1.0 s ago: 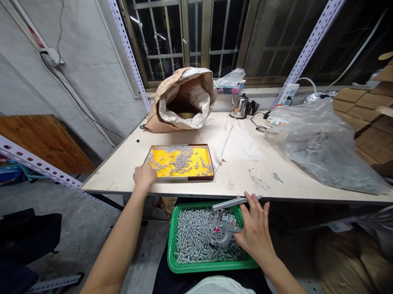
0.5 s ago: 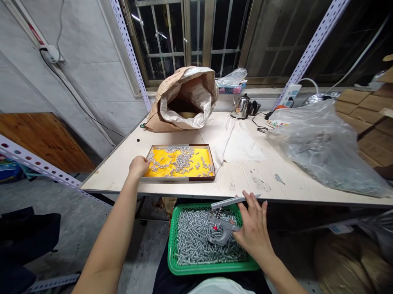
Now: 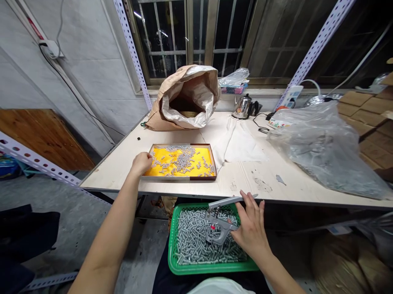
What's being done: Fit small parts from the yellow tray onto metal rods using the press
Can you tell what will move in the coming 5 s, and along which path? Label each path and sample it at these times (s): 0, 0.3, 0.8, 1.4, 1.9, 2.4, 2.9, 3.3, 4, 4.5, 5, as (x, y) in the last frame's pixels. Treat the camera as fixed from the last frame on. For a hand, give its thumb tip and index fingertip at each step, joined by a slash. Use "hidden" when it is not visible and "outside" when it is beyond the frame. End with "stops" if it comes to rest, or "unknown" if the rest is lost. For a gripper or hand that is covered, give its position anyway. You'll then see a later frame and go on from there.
grey metal hand press: (222, 226) (221, 226) (223, 215) (221, 217) (221, 217) (222, 218) (219, 221) (228, 228) (226, 215) (222, 215) (219, 220)
small silver part: hidden hidden (198, 199) (209, 220) (211, 221) hidden hidden hidden hidden hidden hidden
small silver part: hidden hidden hidden hidden hidden hidden hidden hidden (186, 186) (210, 218) (209, 224)
left hand: (151, 161)/(153, 162) (153, 169)/(156, 167) (200, 201)/(196, 188) (212, 220)/(203, 205) (215, 222)/(204, 207) (199, 210)/(196, 204) (211, 227)/(209, 232) (182, 194)/(181, 192) (186, 184)/(182, 174) (214, 218)/(204, 202) (212, 227)/(205, 204)
right hand: (233, 218)/(234, 204) (232, 218)/(232, 204) (235, 210)/(237, 193) (233, 213)/(234, 196) (232, 214)/(234, 197) (233, 215)/(231, 214) (228, 212)/(231, 199) (241, 223)/(242, 207) (236, 210)/(240, 196) (234, 213)/(234, 192) (232, 215)/(231, 197)

